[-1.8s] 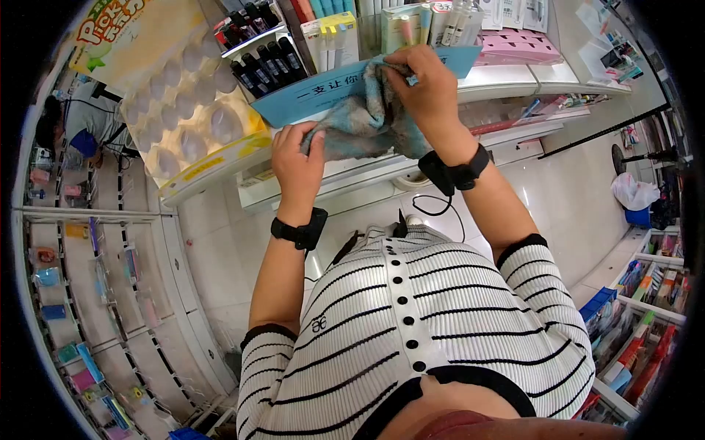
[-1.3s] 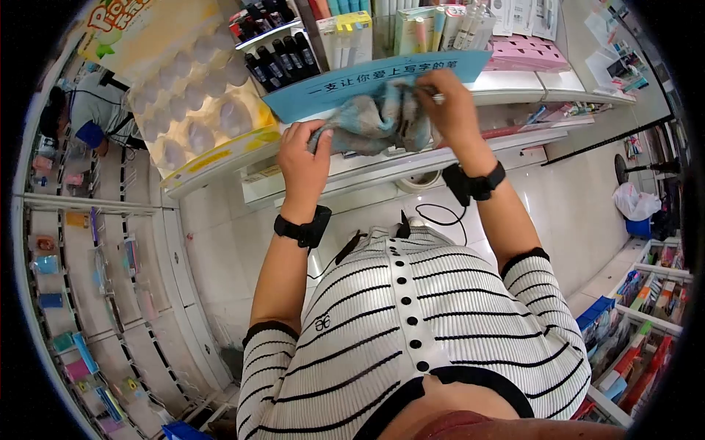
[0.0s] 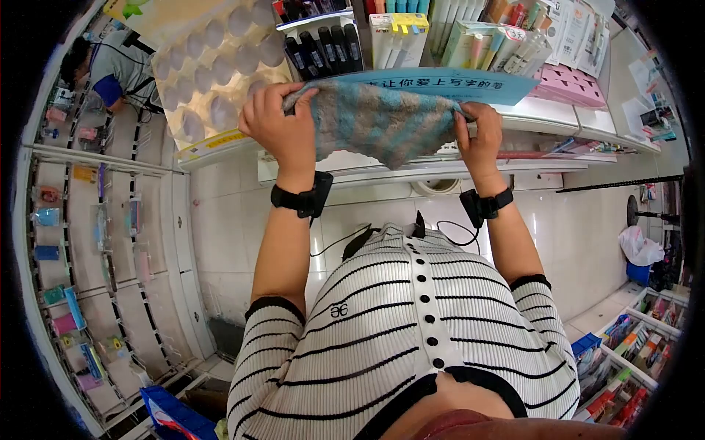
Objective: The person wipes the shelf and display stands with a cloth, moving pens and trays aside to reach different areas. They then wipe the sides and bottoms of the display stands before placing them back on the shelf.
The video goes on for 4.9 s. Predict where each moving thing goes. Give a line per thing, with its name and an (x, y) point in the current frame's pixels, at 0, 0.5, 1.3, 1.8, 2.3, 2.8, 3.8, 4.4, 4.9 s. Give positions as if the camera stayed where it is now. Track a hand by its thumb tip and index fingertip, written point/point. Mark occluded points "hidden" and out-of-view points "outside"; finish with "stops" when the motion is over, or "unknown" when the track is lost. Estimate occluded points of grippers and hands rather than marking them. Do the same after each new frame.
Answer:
blue and gray striped cloth: (380, 121) (394, 130) (409, 124) (416, 129) (432, 118) (424, 121) (387, 122) (451, 134) (416, 118)
left hand: (312, 89)/(301, 88) (330, 110)/(327, 105) (370, 80)/(369, 83) (375, 93)/(375, 95) (425, 69)/(429, 71) (401, 75)/(401, 75) (314, 86)/(306, 89) (460, 80)/(466, 81) (520, 99)/(522, 100)
right hand: (456, 114)/(461, 105) (457, 115)/(462, 106) (456, 117)/(462, 108) (456, 118)/(463, 109) (456, 119)/(462, 109) (456, 118)/(463, 110) (457, 118)/(463, 111) (462, 126)/(467, 116) (508, 127)/(512, 118)

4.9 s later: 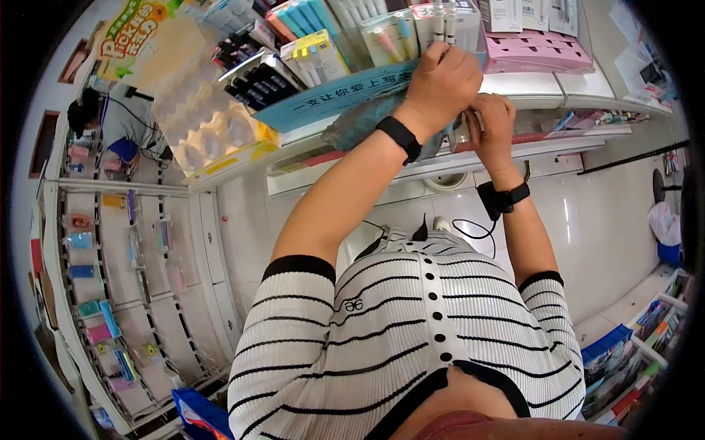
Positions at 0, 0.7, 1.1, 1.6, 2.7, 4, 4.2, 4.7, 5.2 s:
blue and gray striped cloth: (361, 123) (397, 127) (371, 131) (321, 139) (355, 131) (435, 111) (401, 116) (306, 145) (364, 175)
left hand: (465, 78)/(468, 79) (355, 100)/(357, 102) (309, 118)/(306, 119) (280, 132)/(277, 132) (298, 126)/(294, 125) (392, 84)/(390, 85) (353, 94)/(351, 95) (266, 131)/(258, 132) (293, 173)/(285, 166)
right hand: (467, 111)/(465, 101) (460, 116)/(460, 106) (442, 115)/(443, 105) (354, 115)/(351, 107) (410, 98)/(417, 96) (490, 77)/(499, 77) (448, 75)/(458, 72) (337, 128)/(335, 120) (449, 146)/(454, 134)

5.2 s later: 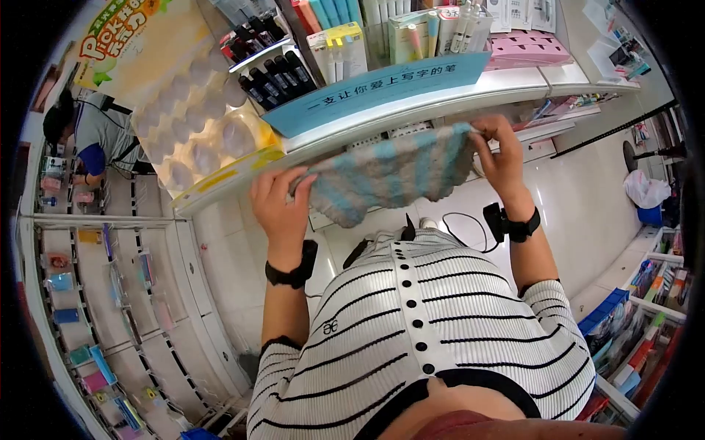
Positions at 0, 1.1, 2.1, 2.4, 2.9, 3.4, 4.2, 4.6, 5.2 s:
blue and gray striped cloth: (391, 173) (373, 120) (379, 133) (370, 131) (380, 132) (380, 133) (368, 134) stops
left hand: (309, 179)/(301, 171) (321, 148)/(321, 132) stops
right hand: (468, 139)/(474, 126) (427, 122)/(430, 103) (441, 123)/(441, 113) (421, 121)/(420, 110) (486, 157)/(487, 147) (449, 147)/(451, 137) (418, 125)/(422, 121) (423, 131)/(426, 126) (415, 120)/(420, 116)

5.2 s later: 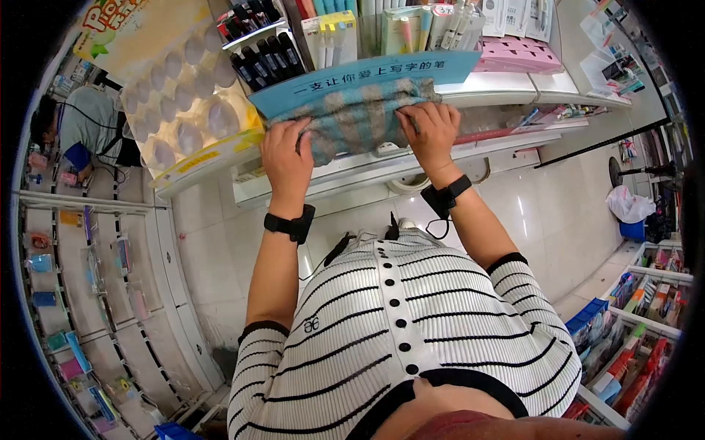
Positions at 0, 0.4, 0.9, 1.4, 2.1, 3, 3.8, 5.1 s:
blue and gray striped cloth: (352, 121) (358, 120) (359, 121) (353, 123) (354, 124) (353, 146) (353, 108) (356, 116)
left hand: (308, 135)/(308, 121) (307, 136)/(307, 122) (298, 139)/(297, 126) (296, 162)/(292, 157) (314, 175)/(308, 176) (308, 185)/(316, 167) (263, 108)/(250, 99) (305, 149)/(301, 131)
right hand: (401, 113)/(406, 109) (455, 143)/(458, 137) (455, 140)/(457, 128) (432, 121)/(439, 121) (428, 132)/(432, 130) (415, 156)/(416, 151) (429, 81)/(438, 69) (439, 118)/(439, 105)

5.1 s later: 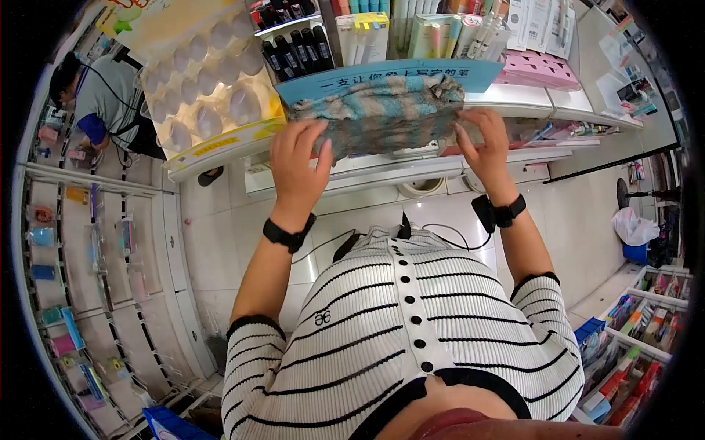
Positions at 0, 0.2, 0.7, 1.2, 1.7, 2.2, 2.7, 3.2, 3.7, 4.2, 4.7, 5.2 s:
blue and gray striped cloth: (381, 115) (376, 116) (379, 128) (387, 133) (398, 136) (402, 159) (389, 144) (389, 155) (377, 128) (373, 122) (384, 125) (385, 126)
left hand: (328, 143)/(326, 125) (318, 164)/(310, 148) (312, 146)/(310, 146) (320, 148)/(331, 141) (328, 162)/(326, 147) (330, 156)/(337, 143) (282, 147)/(300, 123) (313, 150)/(324, 139) (305, 119)/(303, 124) (313, 115)/(290, 107) (334, 123)/(342, 113) (340, 125)/(344, 113)
right hand: (460, 124)/(461, 112) (455, 125)/(456, 121) (457, 119)/(458, 120) (461, 113)/(453, 113) (501, 128)/(496, 118) (492, 124)/(483, 132) (510, 120)/(487, 102) (468, 130)/(467, 126) (451, 101)/(467, 99) (440, 101)/(445, 93) (427, 106)/(426, 94) (419, 105)/(421, 100)

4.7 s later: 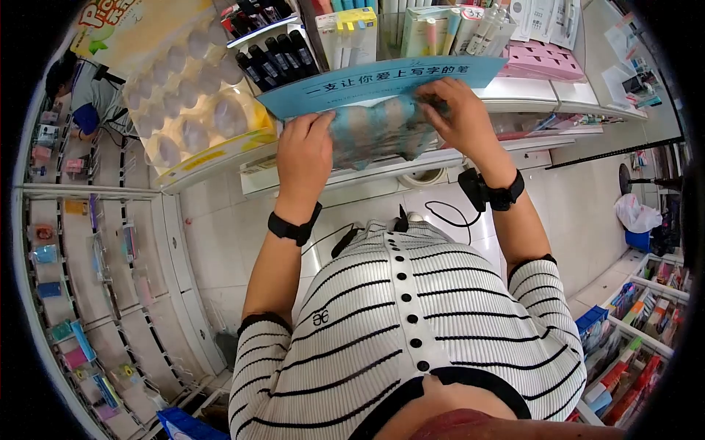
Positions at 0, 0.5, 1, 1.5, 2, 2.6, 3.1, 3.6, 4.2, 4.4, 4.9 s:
blue and gray striped cloth: (377, 130) (379, 130) (388, 126) (390, 130) (375, 134) (415, 127) (364, 137) (354, 137) (423, 119) (467, 117) (552, 112)
left hand: (324, 130)/(332, 120) (330, 132)/(334, 119) (331, 131)/(333, 119) (329, 131)/(333, 118) (333, 135)/(335, 119) (369, 127)/(383, 111) (317, 139)/(330, 122) (325, 139)/(321, 124) (393, 121)/(392, 106) (437, 114)/(439, 99) (529, 103)/(545, 97)
right hand: (424, 108)/(421, 95) (415, 106)/(416, 100) (526, 199)/(535, 202) (478, 141)/(478, 127) (408, 120)/(400, 107) (454, 112)/(449, 99) (407, 126)/(399, 106) (371, 131)/(371, 112) (448, 117)/(453, 101) (484, 113)/(489, 99) (569, 108)/(569, 98)

